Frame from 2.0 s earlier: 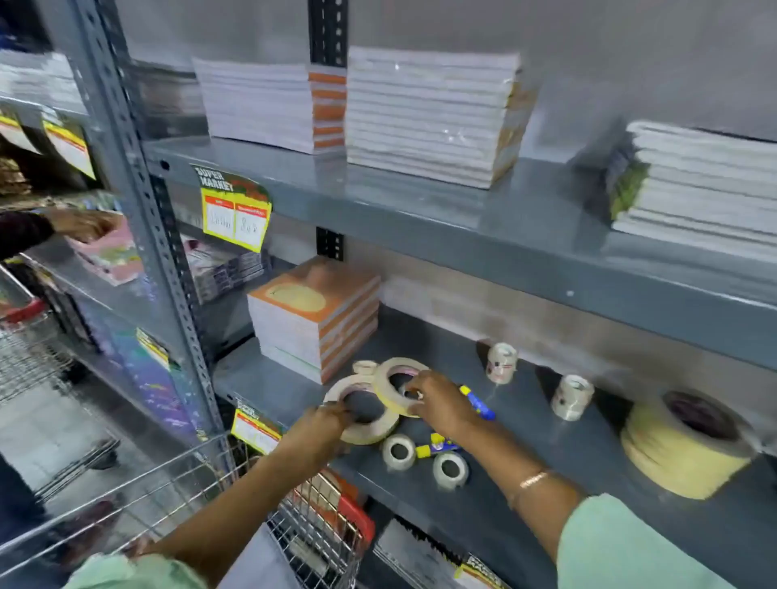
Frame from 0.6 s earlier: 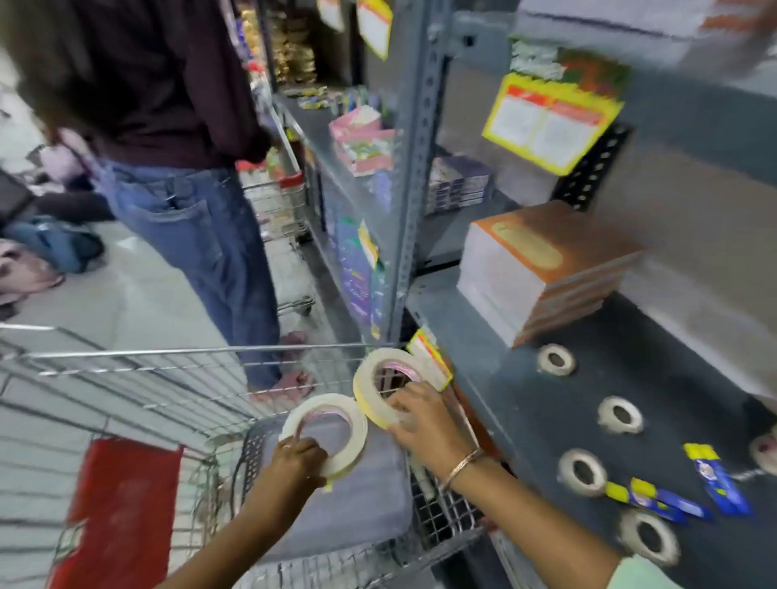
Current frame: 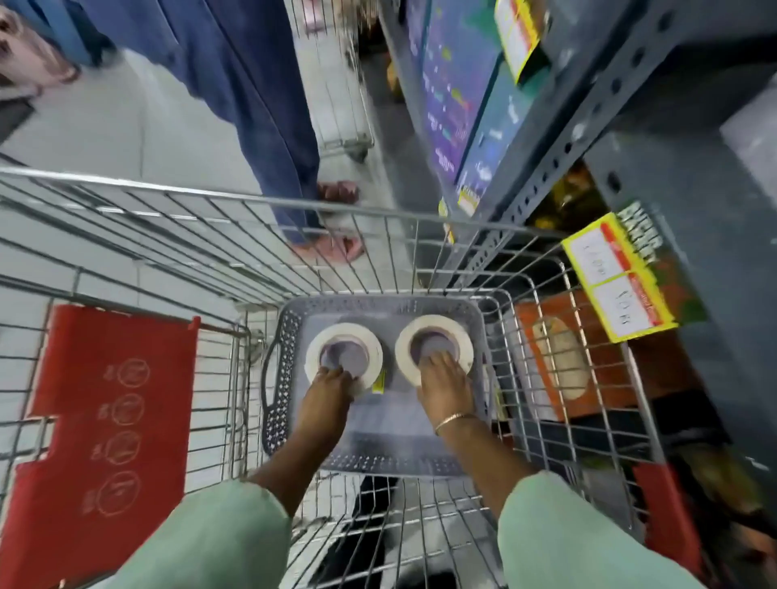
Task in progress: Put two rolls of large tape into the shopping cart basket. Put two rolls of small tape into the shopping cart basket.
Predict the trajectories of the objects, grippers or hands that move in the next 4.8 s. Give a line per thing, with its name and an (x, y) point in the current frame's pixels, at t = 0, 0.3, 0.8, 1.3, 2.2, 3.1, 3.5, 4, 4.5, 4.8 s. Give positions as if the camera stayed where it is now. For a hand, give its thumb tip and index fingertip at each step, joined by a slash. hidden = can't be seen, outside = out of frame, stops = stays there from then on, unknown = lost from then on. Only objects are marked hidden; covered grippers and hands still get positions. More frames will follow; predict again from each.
large cream masking tape roll: (344, 357) (357, 344) (359, 340) (363, 347) stops
small white tape roll: outside outside outside outside outside outside outside outside (721, 349) (399, 367)
small white tape roll: outside outside outside outside outside outside outside outside outside (456, 383)
small white tape roll: outside outside outside outside outside outside outside outside (611, 312) hidden
small white tape roll: outside outside outside outside outside outside outside outside (746, 368) hidden
left hand: (343, 396)/(349, 390) (359, 378)/(363, 368) (370, 380)/(364, 349) outside/(736, 306) outside outside outside outside (612, 365)/(637, 278) (395, 385)/(397, 339)
right hand: (418, 427)/(420, 400) (424, 395)/(419, 384) (427, 356)/(430, 333) outside outside outside outside outside (732, 376)/(706, 301) (459, 379)/(445, 328)

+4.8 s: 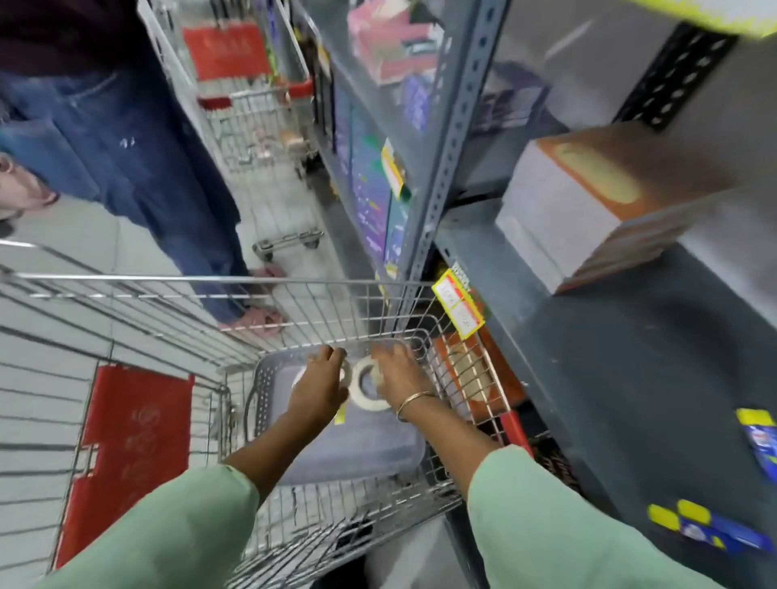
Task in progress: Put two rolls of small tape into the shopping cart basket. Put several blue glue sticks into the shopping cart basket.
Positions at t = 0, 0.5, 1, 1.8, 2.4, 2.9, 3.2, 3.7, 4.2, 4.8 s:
small white tape roll: (342, 372) hidden hidden (360, 445) stops
small white tape roll: (378, 375) hidden hidden (395, 443) stops
blue glue stick with yellow cap: (685, 526) (685, 526) (685, 526) (685, 526) (705, 535) (701, 508) (685, 513) (547, 351) (276, 400) hidden
blue glue stick with yellow cap: (721, 525) (721, 525) (721, 525) (721, 525) (725, 527) (728, 504) (758, 497) (628, 355) (326, 373) (303, 445)
left hand: (343, 390)/(343, 360) (344, 449)/(348, 432) (367, 450)/(363, 431) (484, 348)/(476, 318) (655, 518)/(664, 501) (678, 470)/(651, 439) (689, 467)/(673, 427) (536, 333)/(535, 344) (284, 389)/(273, 395) (273, 434)/(274, 437)
right hand: (384, 380)/(373, 349) (394, 432)/(391, 417) (383, 470)/(387, 443) (560, 359)/(549, 343) (741, 529)/(716, 508) (721, 506)/(710, 494) (742, 486)/(731, 490) (586, 336)/(592, 348) (325, 365)/(330, 370) (309, 440)/(315, 438)

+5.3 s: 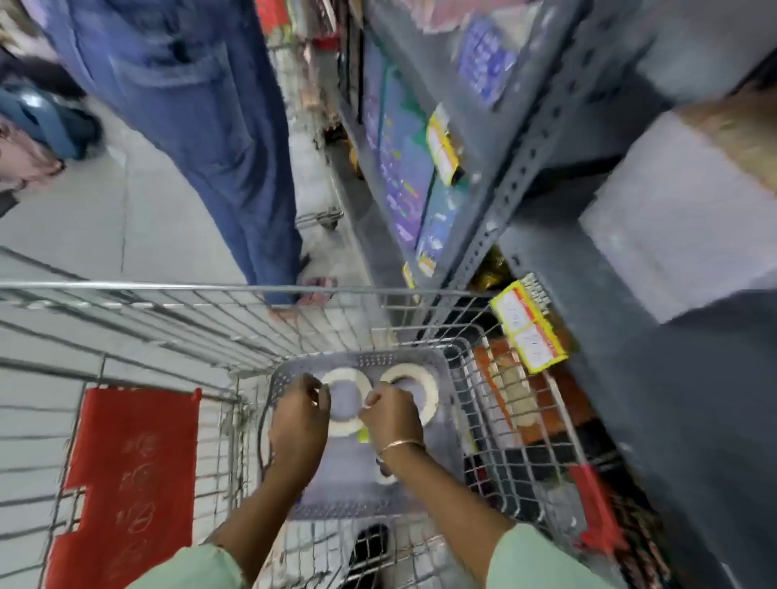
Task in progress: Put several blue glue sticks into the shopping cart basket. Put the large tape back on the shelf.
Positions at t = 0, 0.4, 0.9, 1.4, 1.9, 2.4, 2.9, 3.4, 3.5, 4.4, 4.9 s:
large cream masking tape roll: (344, 401) (344, 401) (344, 401) (344, 401) (344, 401) (344, 401) (344, 401) (344, 401) (344, 401) (337, 396) (640, 396)
large cream masking tape roll: (409, 391) (409, 391) (409, 391) (409, 391) (409, 391) (409, 391) (409, 391) (409, 391) (409, 391) (414, 387) outside
blue glue stick with yellow cap: outside outside outside outside outside (311, 396) (293, 475) (300, 474) hidden hidden hidden
blue glue stick with yellow cap: outside outside outside outside outside (400, 346) (327, 471) (311, 478) hidden hidden hidden
left hand: (330, 381)/(330, 393) (721, 346)/(718, 385) outside outside (772, 387)/outside (317, 388)/(305, 414) (296, 467)/(287, 474) (306, 468)/(297, 470) (312, 456)/(302, 453) (342, 426)/(346, 420) (624, 488)/(664, 454)
right hand: (371, 404)/(368, 409) outside outside outside outside (392, 353)/(394, 356) (335, 456)/(339, 456) (341, 453)/(334, 454) (357, 438)/(350, 442) (415, 418)/(411, 397) outside

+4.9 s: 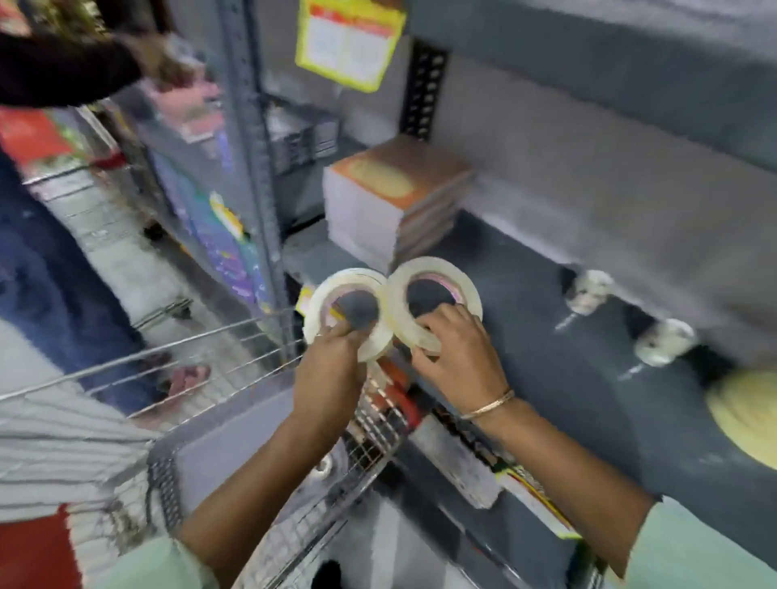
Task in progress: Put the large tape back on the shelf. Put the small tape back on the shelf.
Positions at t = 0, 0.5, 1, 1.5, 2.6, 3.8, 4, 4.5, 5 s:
large cream masking tape roll: (350, 315) (584, 389) (598, 396) (598, 396) outside outside stops
large cream masking tape roll: (431, 302) (692, 440) (719, 472) (684, 404) outside outside stops
left hand: (357, 366)/(371, 339) (575, 409)/(585, 389) (579, 368)/(561, 327) (549, 354)/(538, 320) (551, 354)/(537, 321) (550, 357)/(534, 322) (536, 346)/(521, 312) (258, 419)/(246, 411) (288, 489)/(279, 467)
right hand: (419, 345)/(422, 341) (651, 468)/(663, 455) (656, 467)/(707, 455) (633, 415)/(647, 392) outside outside (681, 280)/(721, 246) (292, 373)/(289, 346) (312, 471)/(306, 443)

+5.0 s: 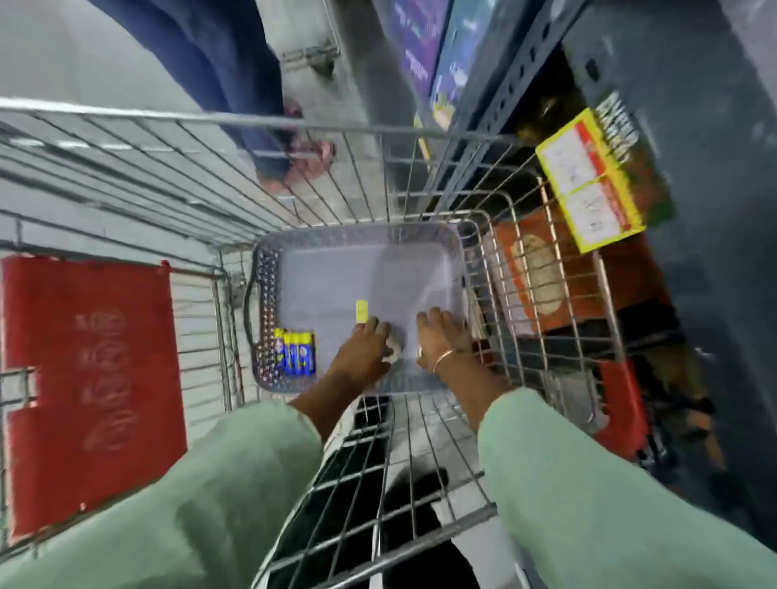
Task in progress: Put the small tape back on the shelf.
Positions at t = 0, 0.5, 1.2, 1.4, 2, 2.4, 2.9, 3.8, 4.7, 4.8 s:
small white tape roll: (390, 349) (420, 323) (536, 227) outside outside outside outside outside outside outside
small white tape roll: (422, 350) (468, 332) (713, 239) outside outside outside outside outside stops
left hand: (388, 363)/(386, 331) (387, 360)/(388, 334) (514, 248)/(528, 178) outside outside outside outside outside outside outside
right hand: (420, 358)/(424, 320) (429, 340)/(420, 321) (675, 257)/(685, 192) outside outside outside outside outside outside outside

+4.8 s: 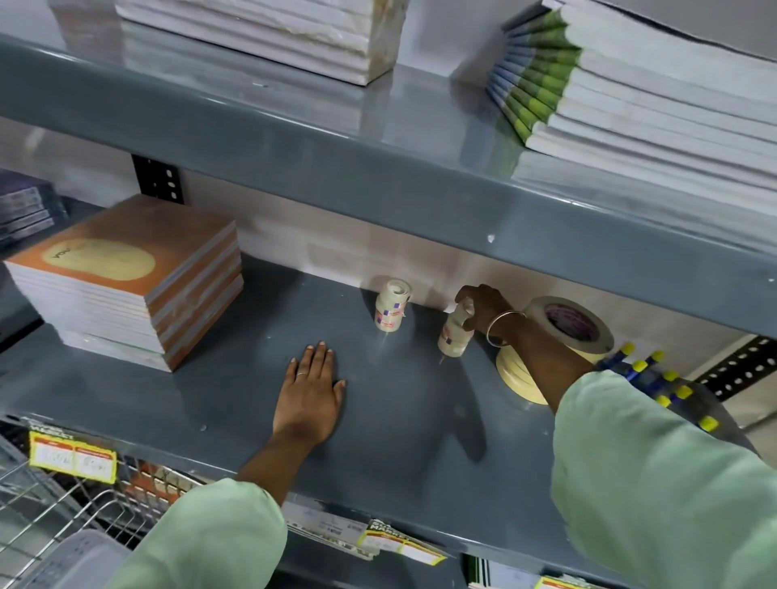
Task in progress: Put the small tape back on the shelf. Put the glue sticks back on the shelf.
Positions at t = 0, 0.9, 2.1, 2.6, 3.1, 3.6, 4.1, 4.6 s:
blue glue stick with yellow cap: hidden hidden outside outside outside (30, 514) (595, 399) (702, 468)
blue glue stick with yellow cap: hidden hidden outside outside outside (86, 442) (658, 374) (764, 483)
left hand: (340, 374)/(327, 344) (340, 374)/(327, 342) outside outside outside (58, 504)/(48, 498) (582, 403)/(581, 404) (672, 469)/(673, 471)
right hand: (463, 327)/(458, 300) (432, 305)/(441, 270) outside outside outside (102, 431)/(103, 413) (648, 370)/(643, 363) (736, 471)/(745, 492)

